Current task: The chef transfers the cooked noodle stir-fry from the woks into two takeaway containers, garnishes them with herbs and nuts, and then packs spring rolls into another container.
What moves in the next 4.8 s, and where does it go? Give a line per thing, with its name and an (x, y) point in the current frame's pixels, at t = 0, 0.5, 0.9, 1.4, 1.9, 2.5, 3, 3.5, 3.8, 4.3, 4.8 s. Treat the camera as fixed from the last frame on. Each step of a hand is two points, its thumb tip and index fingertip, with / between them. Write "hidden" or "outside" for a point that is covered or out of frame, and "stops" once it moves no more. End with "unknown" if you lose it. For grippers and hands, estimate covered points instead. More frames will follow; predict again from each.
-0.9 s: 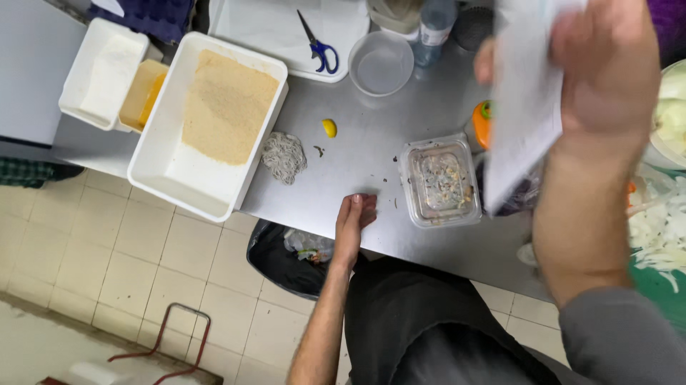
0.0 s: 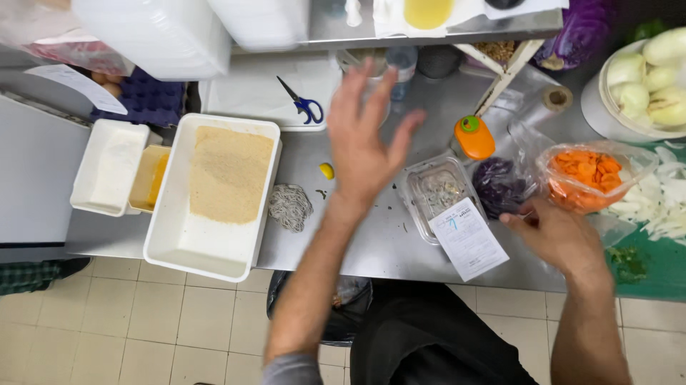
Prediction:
clear hinged takeaway container: hidden hidden hidden (258, 318) outside outside outside outside outside outside outside
right hand: (503, 217)/(521, 220) (389, 117)/(388, 93) (269, 34)/outside (250, 294)/(215, 286) outside outside outside outside outside outside outside

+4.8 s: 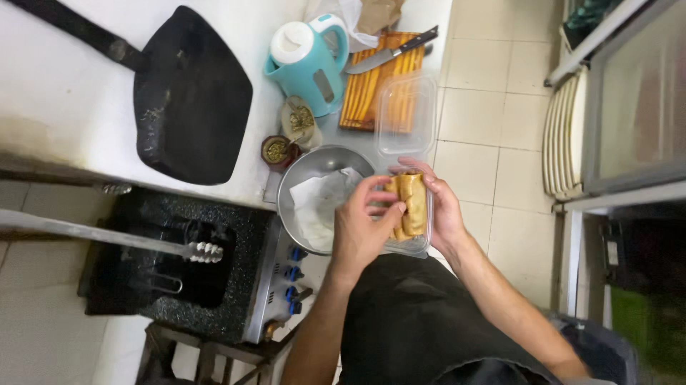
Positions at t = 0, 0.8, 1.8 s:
clear hinged takeaway container: (405, 166) outside outside
fried spring roll: (396, 211) outside outside
fried spring roll: (453, 261) outside outside
fried spring roll: (413, 203) outside outside
left hand: (398, 205)/(382, 175) outside/(563, 379) outside
right hand: (426, 179)/(404, 157) outside/(574, 375) outside

